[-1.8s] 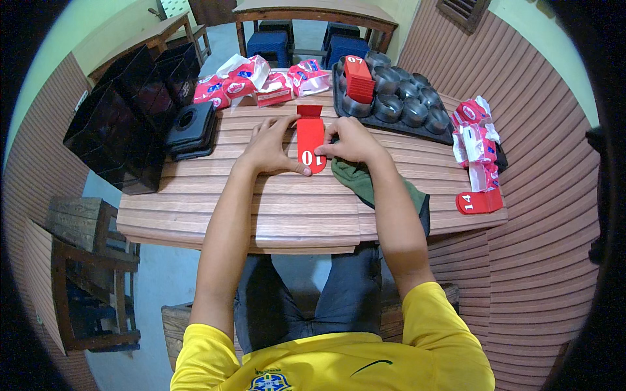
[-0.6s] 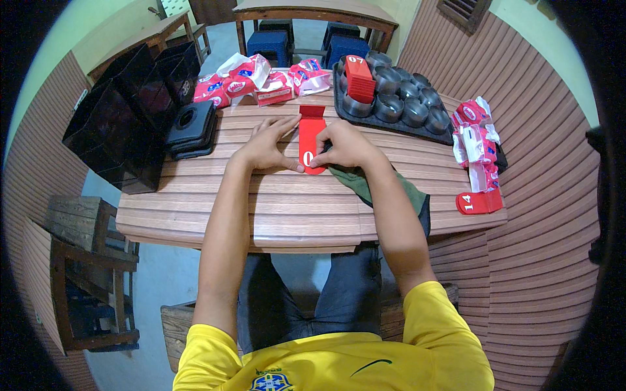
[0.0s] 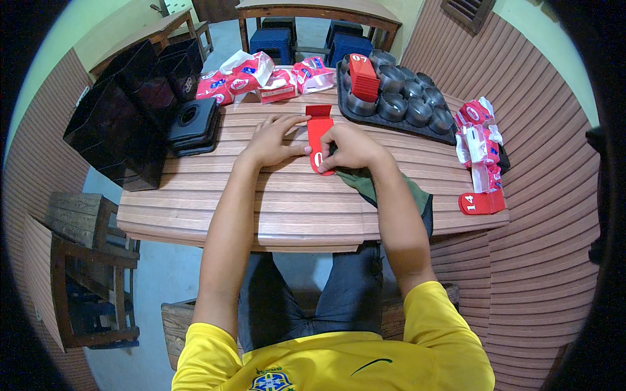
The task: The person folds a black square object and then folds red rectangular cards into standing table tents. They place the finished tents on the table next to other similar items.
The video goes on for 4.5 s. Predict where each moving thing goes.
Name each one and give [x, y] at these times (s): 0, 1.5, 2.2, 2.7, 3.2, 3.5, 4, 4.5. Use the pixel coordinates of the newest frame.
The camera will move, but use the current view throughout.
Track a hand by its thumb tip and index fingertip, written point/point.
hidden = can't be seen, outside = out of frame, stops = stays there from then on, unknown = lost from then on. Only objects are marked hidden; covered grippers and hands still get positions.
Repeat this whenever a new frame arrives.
red table number stand 10: [319, 139] [323, 144] [307, 141] [299, 150] [306, 133] [314, 121] [314, 115] [315, 114]
green cloth with black trim: [370, 186] [375, 187] [377, 180] [372, 180] [394, 179] [369, 181] [393, 178] [395, 179]
left hand: [309, 154]/[306, 118] [312, 147]/[308, 119] [302, 135]/[292, 105] [299, 129]/[309, 128] [311, 150]/[319, 119] [302, 144]/[307, 121] [298, 141]/[303, 115] [297, 141]/[297, 120]
right hand: [322, 170]/[328, 157] [340, 169]/[344, 153] [342, 116]/[355, 115] [323, 132]/[325, 124] [320, 138]/[320, 134] [326, 129]/[324, 125] [322, 133]/[322, 127] [318, 142]/[316, 136]

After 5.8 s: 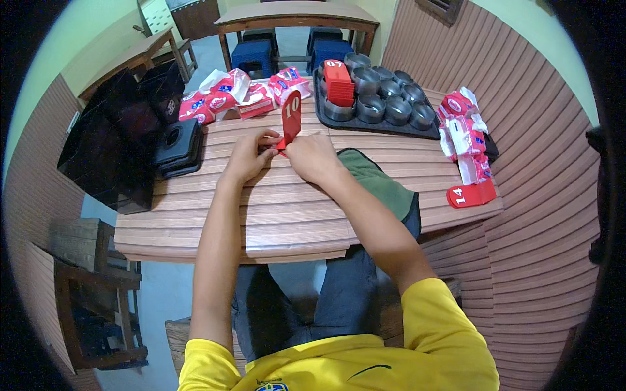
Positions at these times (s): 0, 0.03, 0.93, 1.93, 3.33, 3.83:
right hand: [294, 154]/[298, 156] [294, 153]/[298, 156] [296, 151]/[295, 148] [294, 154]/[297, 150] [300, 152]/[297, 149] [303, 148]/[296, 144]

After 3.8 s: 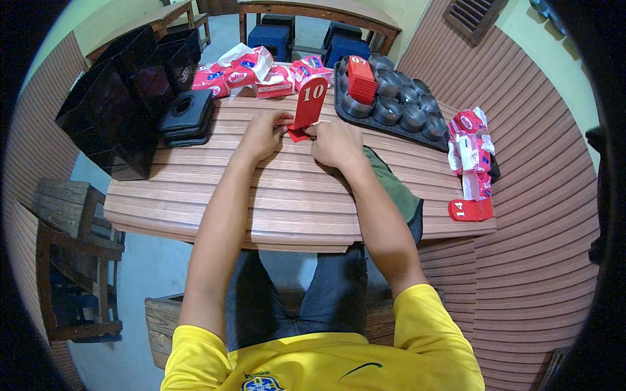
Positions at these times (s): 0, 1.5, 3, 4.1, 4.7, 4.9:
red table number stand 10: [308, 108] [303, 110] [308, 109] [306, 99] [286, 117] [298, 126]
green cloth with black trim: [389, 185] [388, 188] [388, 192] [360, 184] [385, 185] [386, 186]
left hand: [282, 130]/[292, 116] [281, 132]/[288, 120] [286, 134]/[289, 123] [287, 133]/[289, 119] [299, 145]/[297, 140] [316, 148]/[314, 148]
right hand: [316, 140]/[309, 135] [309, 150]/[302, 144] [310, 145]/[304, 144] [322, 129]/[318, 132] [321, 119]/[312, 119] [329, 119]/[322, 119]

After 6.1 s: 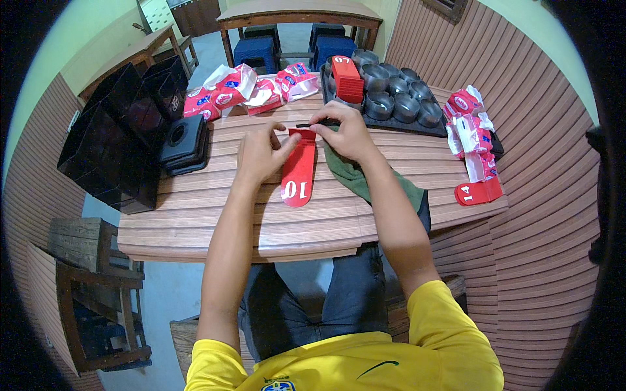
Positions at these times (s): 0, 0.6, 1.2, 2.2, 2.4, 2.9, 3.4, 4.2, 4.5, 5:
red table number stand 10: [298, 168] [300, 168] [304, 169] [297, 168] [297, 168] [297, 168] [295, 161] [294, 132] [287, 106] [264, 109]
green cloth with black trim: [362, 183] [362, 184] [392, 185] [393, 183] [392, 182] [392, 183] [366, 184] [358, 185] [382, 182] [365, 175]
left hand: [301, 141]/[282, 133] [286, 139]/[284, 132] [285, 144]/[287, 137] [300, 154]/[288, 117] [299, 155]/[292, 124] [301, 154]/[290, 126] [310, 164]/[279, 118] [289, 150]/[279, 99] [293, 132]/[265, 105] [263, 130]/[256, 119]
right hand: [313, 128]/[314, 121] [316, 140]/[315, 127] [323, 143]/[317, 140] [321, 145]/[299, 137] [316, 147]/[300, 140] [328, 143]/[327, 142] [334, 136]/[336, 135] [315, 142]/[308, 111] [304, 144]/[309, 115] [296, 142]/[298, 124]

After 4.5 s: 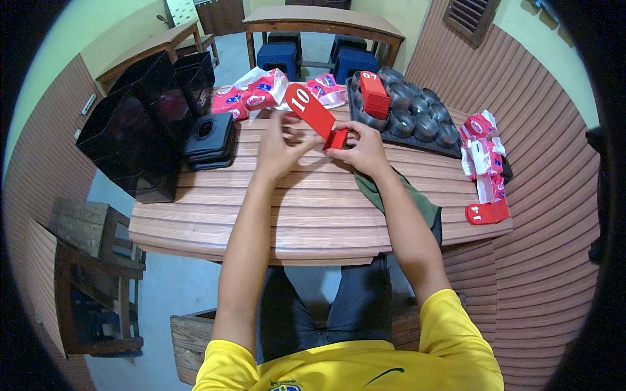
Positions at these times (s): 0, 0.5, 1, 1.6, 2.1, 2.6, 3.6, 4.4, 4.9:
red table number stand 10: [315, 115] [292, 115] [284, 117] [240, 113] [239, 119] stops
red table number stand 07: [372, 84] [372, 84] [372, 84] [372, 84] [373, 83] [365, 74] [322, 137] [337, 127] [340, 132]
green cloth with black trim: [403, 195] [388, 188] [388, 188] [388, 188] [388, 188] [388, 188] [412, 201] stops
left hand: [321, 141]/[295, 111] [290, 136]/[284, 124] [283, 132]/[272, 120] [258, 117]/[217, 100] [301, 132]/[293, 110] [311, 135]/[306, 124] [314, 127]/[317, 124] [331, 135]/[337, 120] [335, 144]/[336, 131]
right hand: [328, 153]/[335, 126] [321, 151]/[324, 133] [291, 140]/[292, 133] [277, 128]/[278, 119] [381, 98]/[383, 94] [366, 110]/[363, 101] [349, 162]/[359, 147] [364, 142]/[365, 128] [355, 144]/[351, 129]

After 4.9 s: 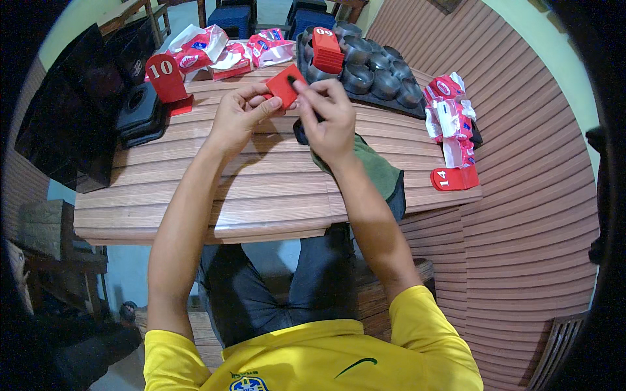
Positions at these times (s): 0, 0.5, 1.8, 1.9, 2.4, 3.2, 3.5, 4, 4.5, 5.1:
left hand: [277, 101]/[279, 87] [275, 96]/[280, 86] [275, 104]/[283, 91] [275, 104]/[282, 91] [275, 100]/[281, 86] [281, 107]/[283, 95] [285, 113]/[285, 102] [287, 116]/[286, 106] stops
right hand: [300, 100]/[295, 83] [298, 108]/[291, 86] [306, 118]/[297, 85] [308, 116]/[301, 82] [303, 117]/[289, 86] [302, 121]/[295, 96] [301, 110]/[305, 96] [301, 106]/[309, 102] stops

